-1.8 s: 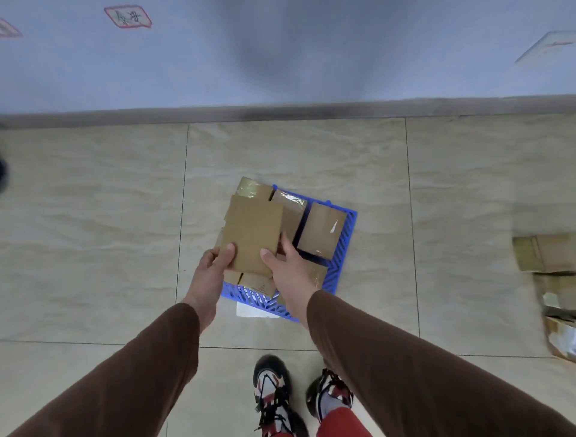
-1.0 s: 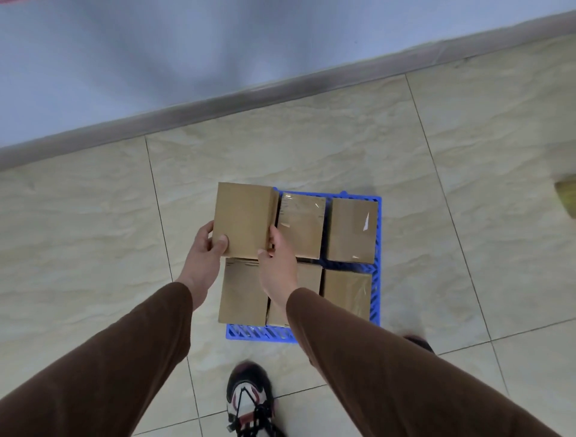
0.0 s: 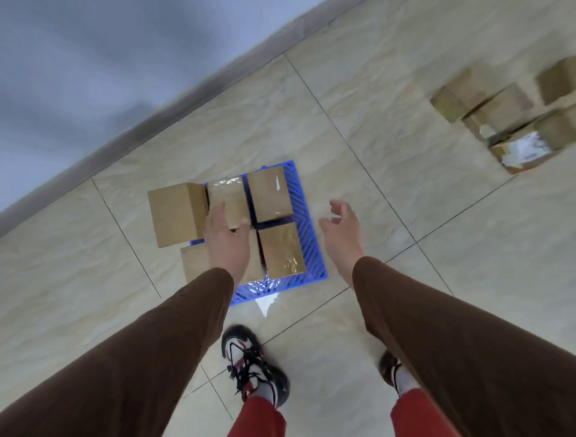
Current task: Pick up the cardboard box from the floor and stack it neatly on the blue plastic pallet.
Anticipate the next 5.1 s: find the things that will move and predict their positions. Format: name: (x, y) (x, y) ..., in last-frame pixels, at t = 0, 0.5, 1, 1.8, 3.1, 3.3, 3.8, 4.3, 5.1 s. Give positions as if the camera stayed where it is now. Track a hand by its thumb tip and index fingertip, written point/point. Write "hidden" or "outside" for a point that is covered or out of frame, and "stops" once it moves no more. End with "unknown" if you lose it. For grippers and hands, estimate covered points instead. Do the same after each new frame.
plain brown cardboard box: (558, 79) (558, 79) (558, 79) (558, 79) outside (533, 68) (385, 170) (297, 193) (225, 201)
left hand: (243, 221)/(222, 203) (449, 205)/(413, 188) (560, 135)/(522, 123) outside/(554, 28) outside/(571, 12) (554, 44)/(527, 46) (382, 182)/(350, 183) (291, 218)/(274, 220) (221, 223)/(222, 225)
right hand: (323, 218)/(329, 203) (543, 213)/(541, 200) outside outside outside outside (426, 143)/(422, 130) (318, 164)/(314, 152) (230, 175)/(230, 167)

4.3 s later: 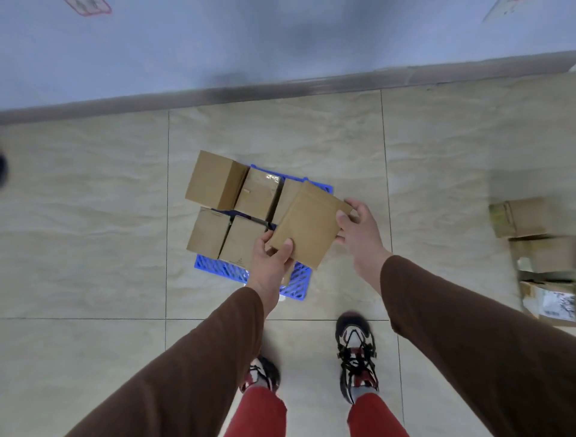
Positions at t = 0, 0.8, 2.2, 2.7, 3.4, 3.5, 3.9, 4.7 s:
plain brown cardboard box: (311, 224) (254, 191) stops
narrow cardboard box with printed side: outside outside outside outside outside outside outside (468, 290)
left hand: (291, 243)/(278, 235) (240, 208)/(241, 209) (314, 244)/(303, 227) (426, 309)/(407, 288) (548, 283)/(523, 253) (574, 285)/(550, 253) outside (467, 295)/(444, 274)
right hand: (339, 213)/(342, 201) (270, 175)/(274, 168) (399, 288)/(404, 279) (549, 399)/(544, 388) outside outside outside (518, 303)/(518, 292)

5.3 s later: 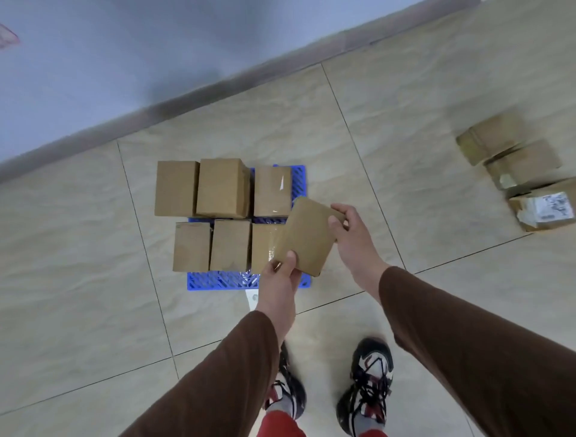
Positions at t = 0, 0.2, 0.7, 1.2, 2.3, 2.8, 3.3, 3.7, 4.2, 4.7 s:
narrow cardboard box with printed side: (308, 235) (286, 214) (269, 184) stops
cardboard box with white shipping label: (547, 206) (547, 206) (547, 206) (547, 206) (547, 206) (547, 206) (547, 206) (551, 206) (489, 223) (362, 278)
left hand: (293, 253)/(295, 253) (273, 235)/(271, 236) (263, 202)/(262, 208) (267, 206)/(269, 211) (483, 252)/(452, 243) (562, 216)/(521, 203) (544, 201)/(508, 196) (557, 200)/(524, 199) (485, 228)/(456, 214) (345, 295)/(315, 278)
right hand: (332, 217)/(331, 206) (308, 196)/(309, 191) (279, 166)/(278, 160) (286, 177)/(286, 148) outside outside outside outside (546, 221)/(539, 210) (402, 271)/(392, 254)

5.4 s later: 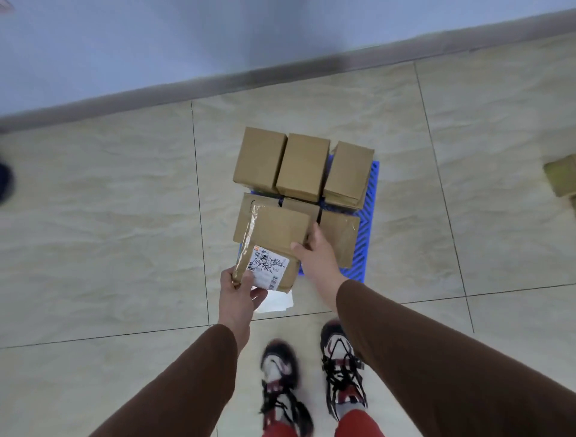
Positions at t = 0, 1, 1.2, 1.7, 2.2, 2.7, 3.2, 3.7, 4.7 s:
cardboard box with white shipping label: (272, 246) (251, 215) (250, 213) stops
left hand: (247, 272)/(247, 271) (226, 236)/(228, 236) (225, 233)/(228, 232) (227, 234)/(207, 230) (303, 257)/(304, 259) (517, 276)/(517, 281) outside outside/(572, 183) outside/(562, 196)
right hand: (290, 246)/(306, 222) (260, 234)/(278, 214) (261, 233)/(277, 212) (262, 234)/(278, 214) (357, 250)/(366, 236) outside outside outside outside

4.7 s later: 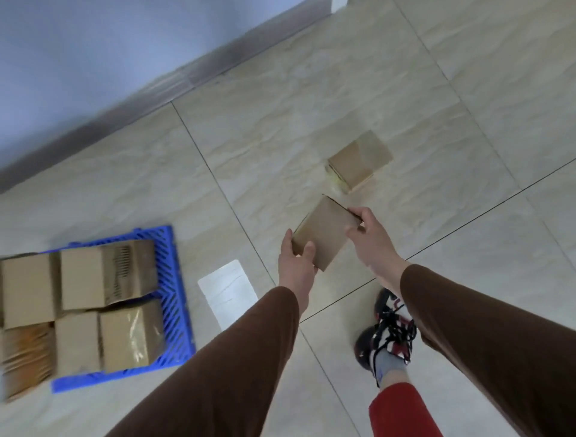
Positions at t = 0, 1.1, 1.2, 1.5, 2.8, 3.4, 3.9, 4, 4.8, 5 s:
small taped cardboard box: (325, 232) (50, 386) (48, 380) (56, 357) stops
cardboard box with yellowish tape: (358, 161) (358, 161) (358, 161) (358, 161) (358, 161) (358, 161) (358, 161) (358, 168) (273, 212) (226, 262)
left hand: (310, 242)/(290, 229) (34, 420)/(32, 406) (33, 412)/(31, 398) (41, 389)/(42, 380) (123, 354)/(118, 345) (268, 229)/(266, 226) (340, 147)/(332, 130) (349, 148)/(339, 138) (240, 239)/(238, 219) (182, 309)/(180, 284)
right hand: (348, 227)/(345, 211) (48, 382)/(49, 356) (40, 378)/(51, 345) (47, 355)/(63, 329) (229, 347)/(241, 322) (403, 207)/(413, 192) (379, 173)/(401, 172) (370, 174)/(382, 177) (285, 230)/(287, 215) (232, 289)/(233, 272)

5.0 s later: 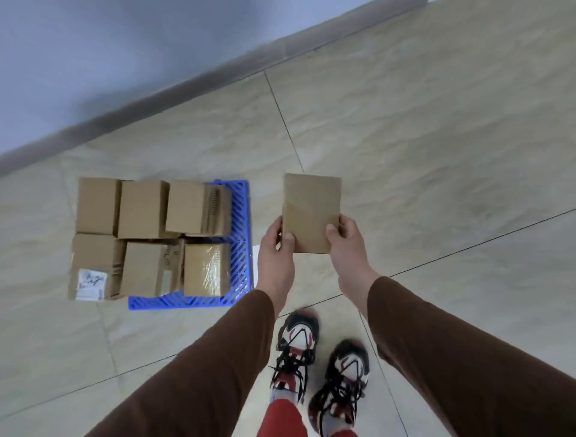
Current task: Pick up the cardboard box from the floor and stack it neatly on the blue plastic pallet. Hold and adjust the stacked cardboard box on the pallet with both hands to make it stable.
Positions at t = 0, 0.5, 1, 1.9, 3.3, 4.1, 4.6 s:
cardboard box with white shipping label: (96, 267) (96, 267) (96, 267) (96, 267) (96, 267) (96, 267) (73, 200)
cardboard box with yellowish tape: (311, 213) (207, 290) (195, 271) (154, 168) stops
blue plastic pallet: (191, 245) (191, 245) (191, 245) (184, 246) (176, 185) (170, 182) (170, 182)
left hand: (288, 235)/(286, 216) (180, 326)/(177, 317) (171, 308)/(173, 305) (129, 306)/(136, 310) (131, 229)/(151, 232) (81, 206)/(98, 207) (62, 185)/(108, 187)
right hand: (331, 227)/(331, 214) (219, 307)/(218, 294) (202, 289)/(207, 274) (217, 304)/(220, 311) (197, 193)/(215, 207) (228, 160)/(226, 170) (191, 144)/(182, 156)

